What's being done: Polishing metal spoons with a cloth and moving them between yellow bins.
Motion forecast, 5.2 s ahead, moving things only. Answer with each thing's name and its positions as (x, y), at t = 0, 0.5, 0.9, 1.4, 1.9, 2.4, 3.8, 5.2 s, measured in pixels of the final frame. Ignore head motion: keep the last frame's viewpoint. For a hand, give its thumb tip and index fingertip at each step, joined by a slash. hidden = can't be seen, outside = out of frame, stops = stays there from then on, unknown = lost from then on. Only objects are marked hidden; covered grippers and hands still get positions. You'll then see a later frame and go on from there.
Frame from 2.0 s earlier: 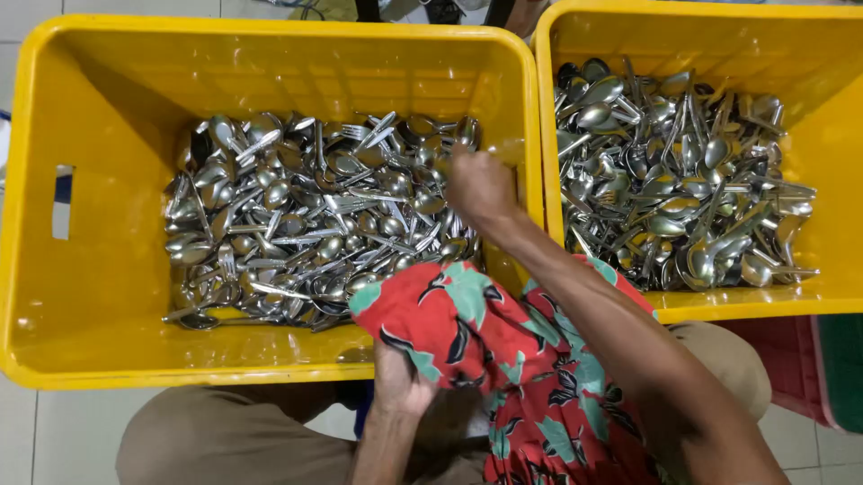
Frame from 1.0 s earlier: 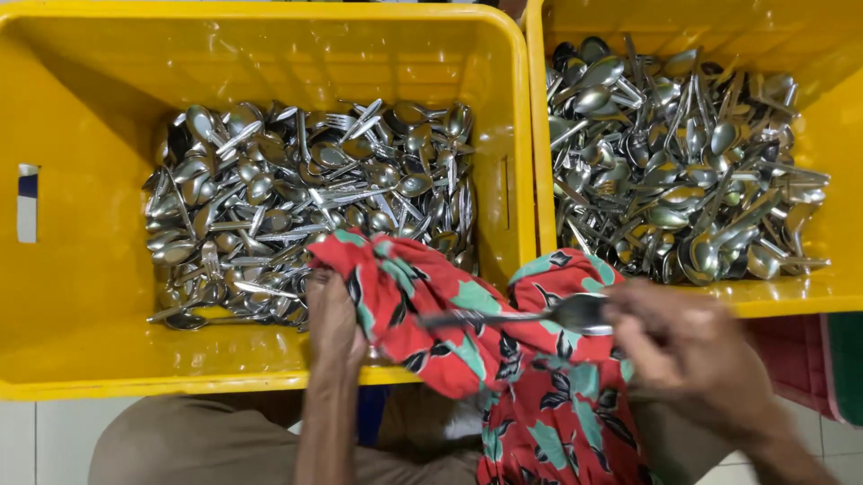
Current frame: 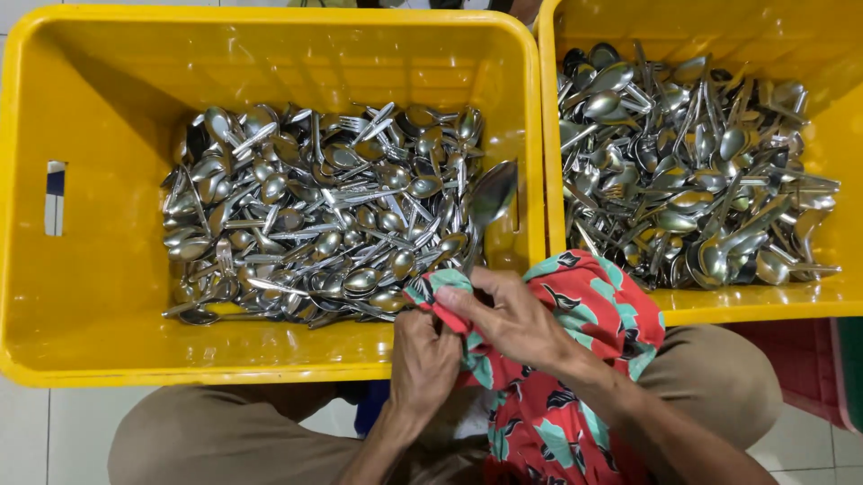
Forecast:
red floral cloth: (560, 364) (574, 357) (556, 355) (532, 351) (542, 356) (549, 349) (552, 363) (576, 347)
metal spoon: (480, 226) (413, 238) (366, 192) (406, 204) (439, 226) (428, 229) (446, 253) (426, 295)
left hand: (458, 311)/(462, 335) (456, 250)/(483, 235) (386, 201)/(417, 233) (425, 217)/(436, 239) (474, 271)/(458, 257) (417, 249)/(451, 255) (440, 273)/(450, 283) (391, 228)/(422, 220)
right hand: (449, 299)/(470, 321) (436, 302)/(456, 318) (522, 203)/(463, 225) (478, 245)/(474, 250) (467, 242)/(458, 250) (521, 208)/(517, 183) (483, 209)/(475, 192) (435, 273)/(417, 263)

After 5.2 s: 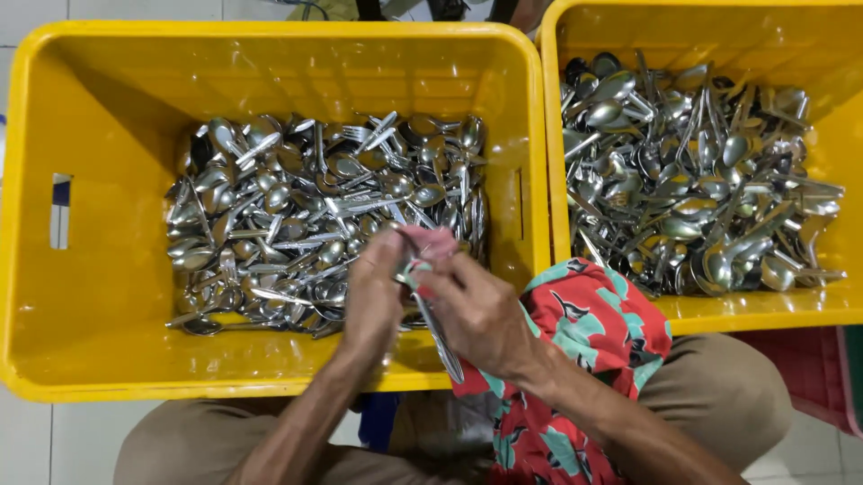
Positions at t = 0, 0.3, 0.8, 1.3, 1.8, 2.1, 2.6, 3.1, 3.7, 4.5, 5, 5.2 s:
red floral cloth: (573, 357) (555, 372) (571, 362) (560, 353) (567, 353) (567, 353) (562, 371) (548, 371) stops
metal spoon: (425, 307) (427, 291) (278, 215) hidden hidden hidden hidden hidden hidden hidden hidden hidden
metal spoon: hidden hidden hidden hidden hidden (387, 197) (423, 228) (439, 242) (440, 253) (432, 244) (441, 254) (437, 247)
left hand: (389, 242)/(419, 233) (388, 226)/(416, 226) (249, 197)/(256, 183) (414, 177)/(410, 184) (362, 208)/(353, 210) (375, 219)/(370, 226) (385, 259)/(406, 279) (413, 280)/(422, 301) (415, 285)/(424, 308) (401, 282)/(421, 306) (418, 289)/(427, 307) (416, 287)/(426, 308)
right hand: (433, 286)/(415, 276) (456, 261)/(444, 257) (411, 361)/(413, 347) (406, 361)/(403, 331) (410, 362)/(414, 344) (412, 360)/(408, 350) (496, 234)/(490, 215) (451, 251)/(441, 236) (452, 247)/(449, 247) (491, 210)/(494, 196) (468, 228)/(459, 216) (443, 259)/(435, 248)

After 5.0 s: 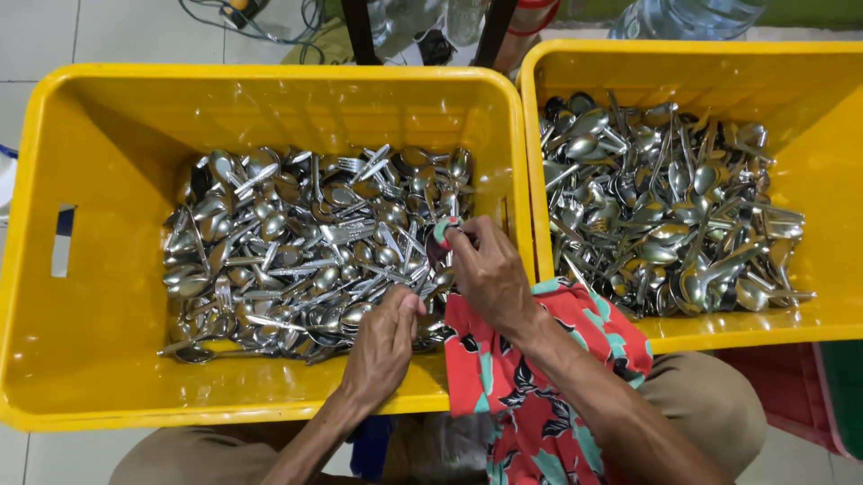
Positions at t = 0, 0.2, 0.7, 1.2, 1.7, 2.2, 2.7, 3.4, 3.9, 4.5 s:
metal spoon: (434, 267) (430, 260) (434, 277) (417, 254) (434, 260) (430, 274) (435, 270) (438, 261) (405, 239) (441, 262)
left hand: (413, 300)/(422, 318) (411, 299)/(421, 319) (416, 298)/(425, 319) (392, 287)/(405, 302) (413, 303)/(415, 317) (408, 305)/(407, 312) (416, 303)/(418, 317) (415, 305)/(423, 325) (394, 281)/(418, 309) (424, 302)/(416, 320)
right hand: (460, 242)/(450, 231) (436, 271)/(428, 261) (456, 238)/(450, 233) (494, 209)/(482, 201) (434, 263)/(423, 249) (454, 241)/(439, 230) (472, 235)/(465, 213) (494, 231)/(489, 210) (459, 265)/(445, 257) (446, 272)/(440, 258)

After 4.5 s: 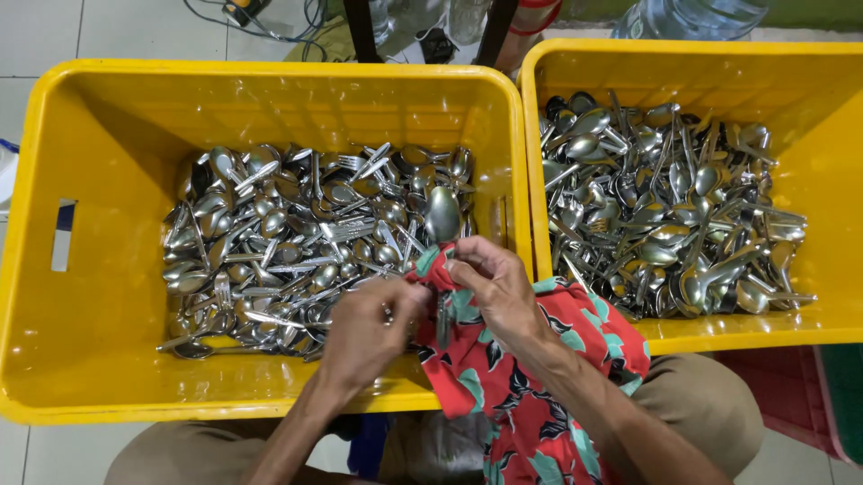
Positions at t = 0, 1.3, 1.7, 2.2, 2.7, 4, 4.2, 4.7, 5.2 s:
red floral cloth: (526, 377) (522, 366) (554, 354) (555, 352) (533, 379) (507, 366) (513, 373) (523, 376) (523, 370)
metal spoon: (442, 259) (549, 181) (420, 276) (459, 265) (497, 254) (367, 215) (373, 219) (387, 233) (376, 223)
left hand: (424, 298)/(417, 316) (400, 273)/(409, 296) (380, 268)/(390, 287) (390, 269)/(406, 265) (431, 301)/(439, 336) (363, 249)/(388, 271) (366, 251)/(389, 277) (384, 270)/(398, 295) (370, 257)/(384, 280)
right hand: (447, 268)/(441, 254) (575, 167)/(571, 163) (401, 330)/(400, 314) (407, 398)/(418, 401) (533, 191)/(526, 205) (470, 264)/(464, 252) (464, 282)/(453, 286) (447, 307)/(454, 316) (459, 297)/(466, 295)

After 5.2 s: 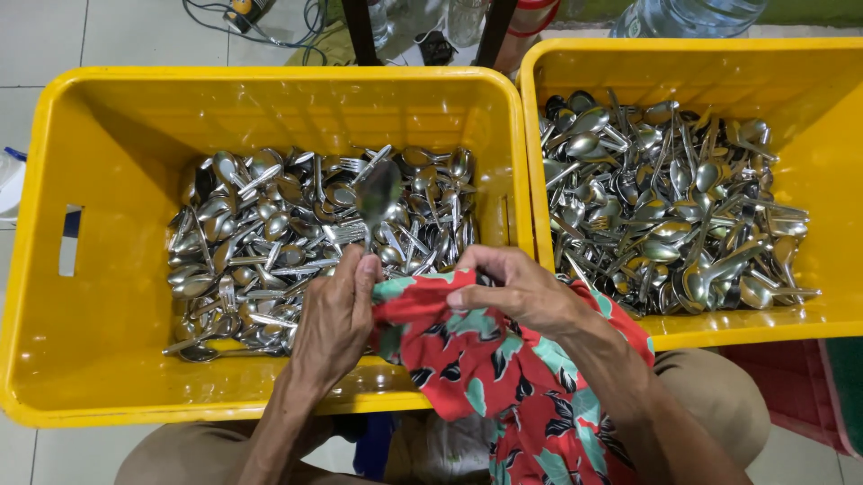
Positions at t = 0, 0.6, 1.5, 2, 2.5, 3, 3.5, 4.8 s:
red floral cloth: (519, 370) (519, 376) (529, 373) (537, 371) (534, 379) (534, 380) (565, 359) (564, 357)
metal spoon: (372, 226) (376, 228) (373, 240) (404, 255) (423, 264) (412, 266) (703, 255) hidden
left hand: (366, 260)/(381, 283) (361, 262)/(379, 292) (411, 288)/(385, 307) (400, 288)/(418, 310) (411, 297)/(430, 315) (398, 300)/(414, 310) (562, 292)/(571, 264) (348, 221)/(346, 225)
right hand: (455, 299)/(462, 297) (463, 306)/(464, 306) (421, 328)/(410, 267) (474, 250)/(477, 212) (469, 237)/(466, 225) (457, 247)/(444, 239) (426, 332)/(433, 314) (406, 372)/(423, 353)

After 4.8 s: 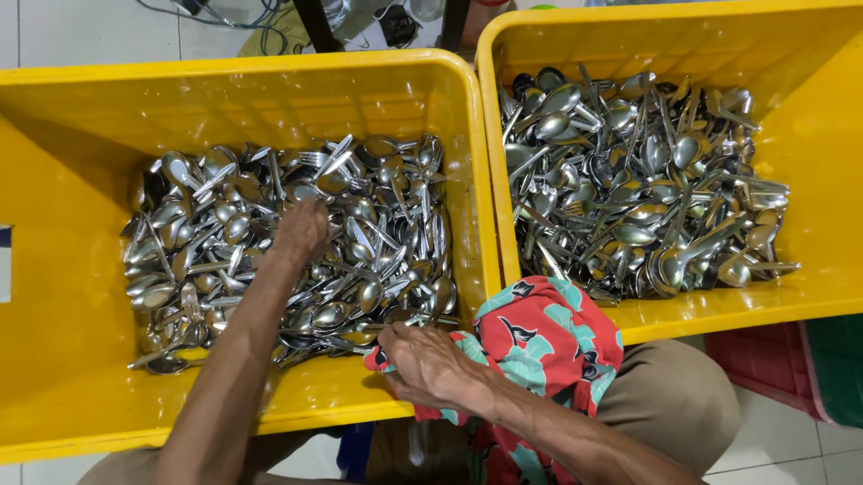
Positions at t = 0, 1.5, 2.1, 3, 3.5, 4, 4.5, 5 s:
red floral cloth: (539, 353) (498, 375) (486, 371) (483, 370) (495, 379) (498, 368) (512, 384) (516, 386)
metal spoon: hidden (352, 238) (346, 234) (364, 235) (343, 231) (375, 248) (401, 253) (399, 271)
left hand: (321, 216)/(319, 221) (341, 279)/(366, 296) (369, 304)/(357, 303) (392, 314)/(361, 312) (380, 283)/(350, 300) (355, 287)/(382, 298) (382, 296)/(398, 318) (380, 300)/(401, 324)
right hand: (377, 377)/(395, 355) (446, 242)/(441, 239) (458, 260)/(439, 239) (459, 270)/(445, 257) (384, 328)/(380, 315) (465, 216)/(442, 227) (402, 264)/(398, 255) (416, 239)/(422, 247)

